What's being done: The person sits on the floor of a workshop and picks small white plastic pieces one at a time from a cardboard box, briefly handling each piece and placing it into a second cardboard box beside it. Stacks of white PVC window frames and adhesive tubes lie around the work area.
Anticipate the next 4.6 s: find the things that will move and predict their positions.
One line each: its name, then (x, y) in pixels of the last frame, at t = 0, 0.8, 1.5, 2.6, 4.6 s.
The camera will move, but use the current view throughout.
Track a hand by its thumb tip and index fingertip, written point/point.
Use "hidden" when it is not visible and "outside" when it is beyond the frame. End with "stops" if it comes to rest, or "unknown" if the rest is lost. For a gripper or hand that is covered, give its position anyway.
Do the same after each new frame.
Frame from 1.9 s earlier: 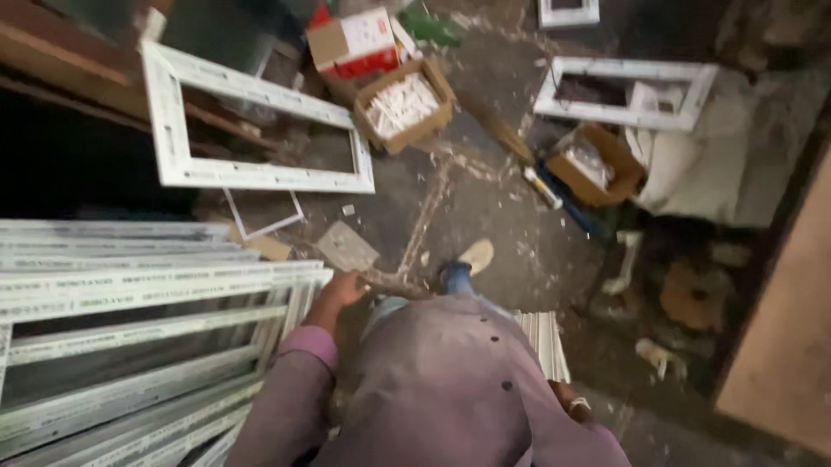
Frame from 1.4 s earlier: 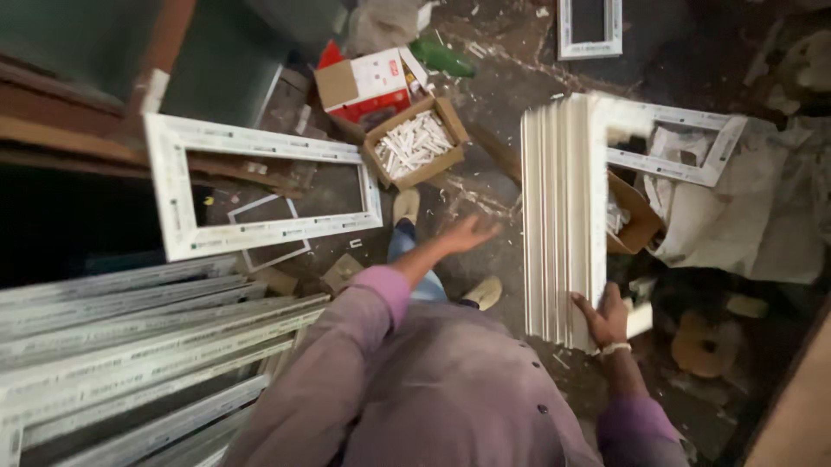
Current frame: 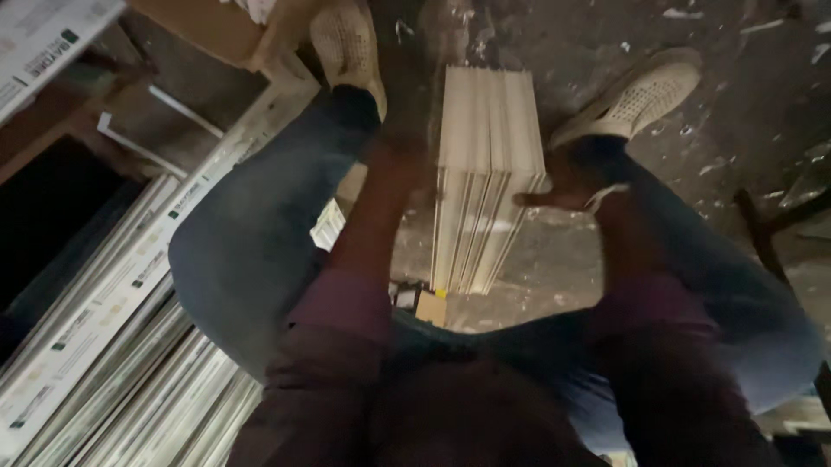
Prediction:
stack of white PVC profiles: (487, 175) (483, 153) stops
cardboard box full of white pieces: (221, 26) (221, 26) (221, 26) outside hidden
left hand: (459, 176)/(434, 132) (601, 299)/(590, 241) (495, 224)/(491, 197) outside outside
right hand: (509, 180)/(509, 149) outside outside (715, 155)/outside (628, 223)/(670, 190)

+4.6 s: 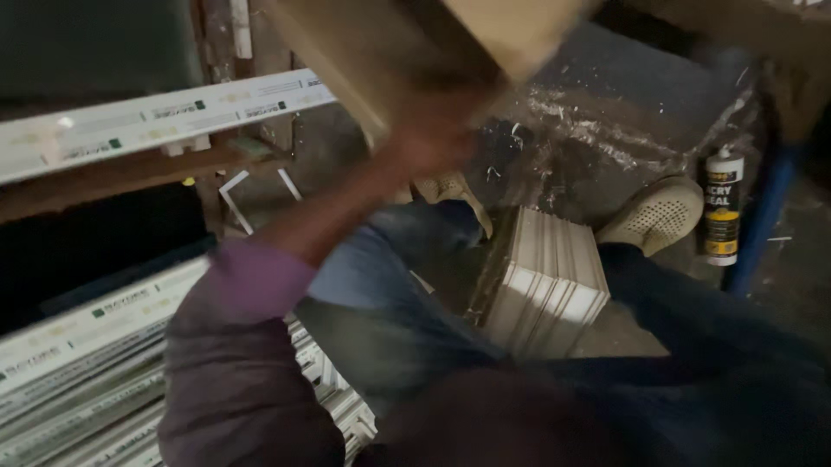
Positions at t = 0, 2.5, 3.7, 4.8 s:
cardboard box full of white pieces: hidden (477, 197) (485, 115) (499, 114)
red and brown carton with flap: (428, 52) (800, 105) (742, 52) (712, 129)
left hand: (467, 127)/(488, 81) (594, 52)/(590, 48) (521, 212)/(533, 179) (523, 128)/(536, 112)
right hand: (746, 314)/(785, 285) (653, 176)/(668, 206) (614, 191)/(619, 183) (639, 175)/(674, 105)

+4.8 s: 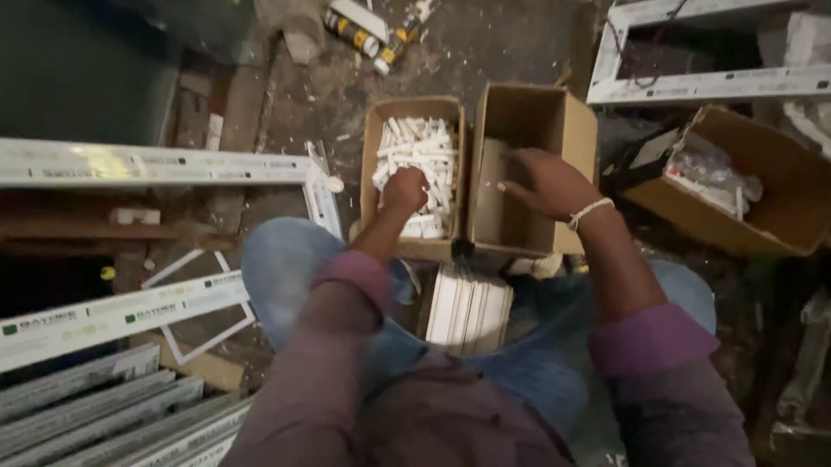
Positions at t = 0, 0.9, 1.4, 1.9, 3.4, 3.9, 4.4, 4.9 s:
small white plastic piece: hidden (453, 165) (462, 152) (476, 160) (506, 142) (509, 149) stops
small white plastic piece: hidden hidden hidden hidden hidden hidden (449, 196) (461, 174)
left hand: (430, 188)/(437, 179) (465, 160)/(465, 135) (468, 185)/(480, 139) (482, 187)/(499, 157) (482, 191)/(479, 121) (446, 215)/(450, 212) (444, 190)/(439, 176) (457, 160)/(458, 150)
right hand: (498, 187)/(506, 151) (471, 208)/(468, 187) (473, 185)/(477, 194) (492, 190)/(490, 195) (509, 168)/(519, 133) (503, 155)/(519, 151) (485, 171)/(492, 163) (475, 184)/(472, 180)

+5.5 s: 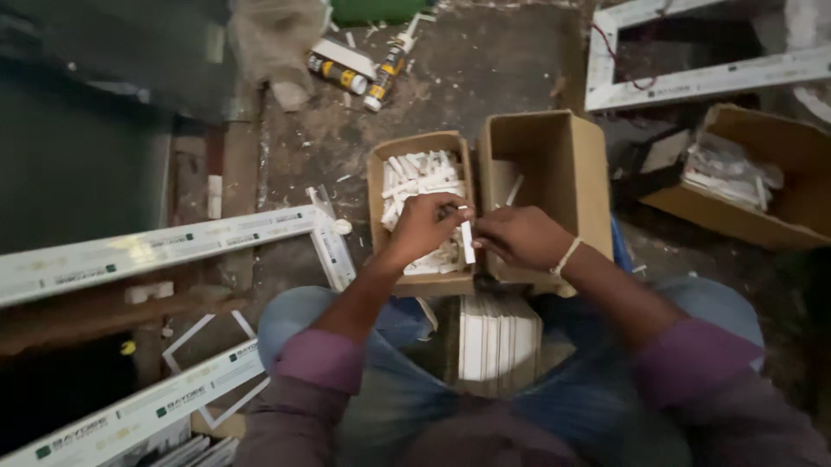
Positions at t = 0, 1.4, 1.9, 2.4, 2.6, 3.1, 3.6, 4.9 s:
small white plastic piece: (467, 237) (491, 222) (485, 223) (495, 237) (493, 239) (491, 208) (512, 190) (512, 186)
left hand: (468, 214)/(467, 207) (492, 265)/(493, 158) (484, 268)/(488, 183) (497, 275)/(512, 198) (504, 280)/(523, 214) (495, 243)/(497, 177) (487, 215)/(489, 203) (494, 212)/(495, 186)
right hand: (474, 247)/(477, 237) (497, 236)/(497, 249) (491, 238)/(488, 248) (499, 240)/(480, 231) (498, 247)/(485, 239) (493, 215)/(477, 203) (510, 199)/(507, 187) (507, 202)/(526, 161)

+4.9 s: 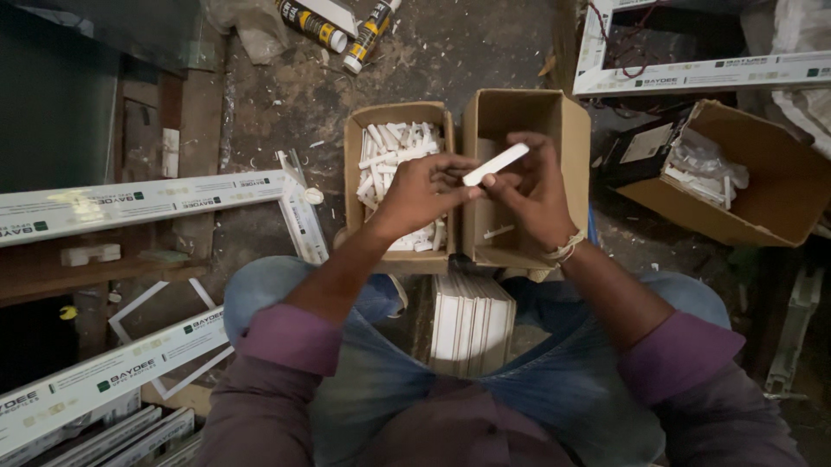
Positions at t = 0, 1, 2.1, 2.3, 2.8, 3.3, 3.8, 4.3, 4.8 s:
small white plastic piece: (496, 165) (474, 160) (478, 172) (473, 172) (473, 207) (498, 156) (501, 235) stops
small white plastic piece: hidden (427, 155) hidden hidden hidden (440, 160) (474, 196) (506, 223) (488, 148)
left hand: (476, 191)/(478, 164) (452, 162)/(447, 134) (459, 176)/(453, 144) (458, 169)/(461, 135) (478, 193)/(477, 149) (433, 150)/(422, 120) (465, 181)/(467, 163) (418, 182)/(416, 140) (420, 203)/(426, 176)
right hand: (490, 182)/(513, 140) (492, 182)/(491, 173) (492, 190)/(499, 192) (483, 199)/(494, 187) (487, 187)/(488, 180) (524, 157)/(534, 150) (482, 199)/(481, 195) (526, 217)/(532, 213) (506, 181)/(525, 159)

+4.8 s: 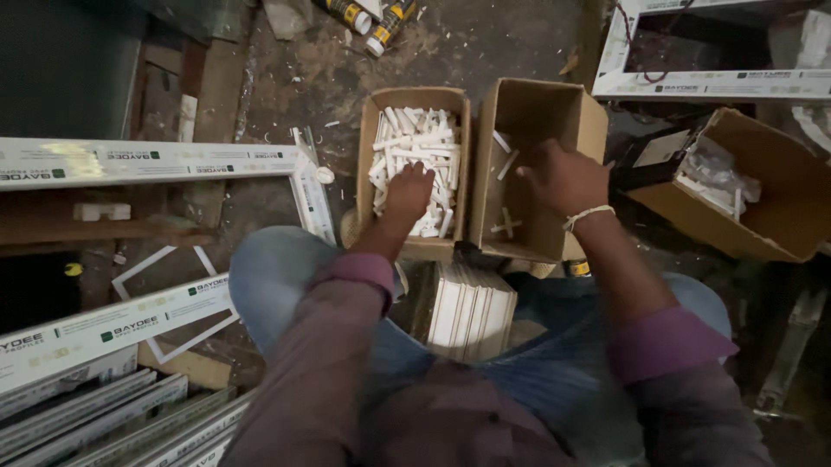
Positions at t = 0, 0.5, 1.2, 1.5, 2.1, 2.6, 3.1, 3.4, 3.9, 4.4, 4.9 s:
small white plastic piece: hidden hidden (470, 202) (477, 189) (489, 175) (495, 196) (490, 180) (482, 161) (467, 167) (549, 123) hidden
left hand: (430, 189)/(440, 163) (439, 201)/(448, 173) (470, 186)/(485, 168) (474, 184)/(499, 154) (482, 174)/(491, 158) (480, 188)/(497, 173) (476, 181)/(505, 165) (475, 168)/(488, 143) (461, 172)/(475, 127) (414, 109)/(414, 85) (428, 134)/(427, 112)
right hand: (519, 172)/(539, 152) (509, 170)/(527, 154) (487, 203)/(477, 172) (485, 197)/(480, 163) (507, 174)/(496, 177) (508, 182)/(478, 198) (492, 186)/(483, 190) (492, 174)/(481, 167) (472, 171)/(475, 165) (579, 122)/(578, 117) (525, 175)/(530, 156)

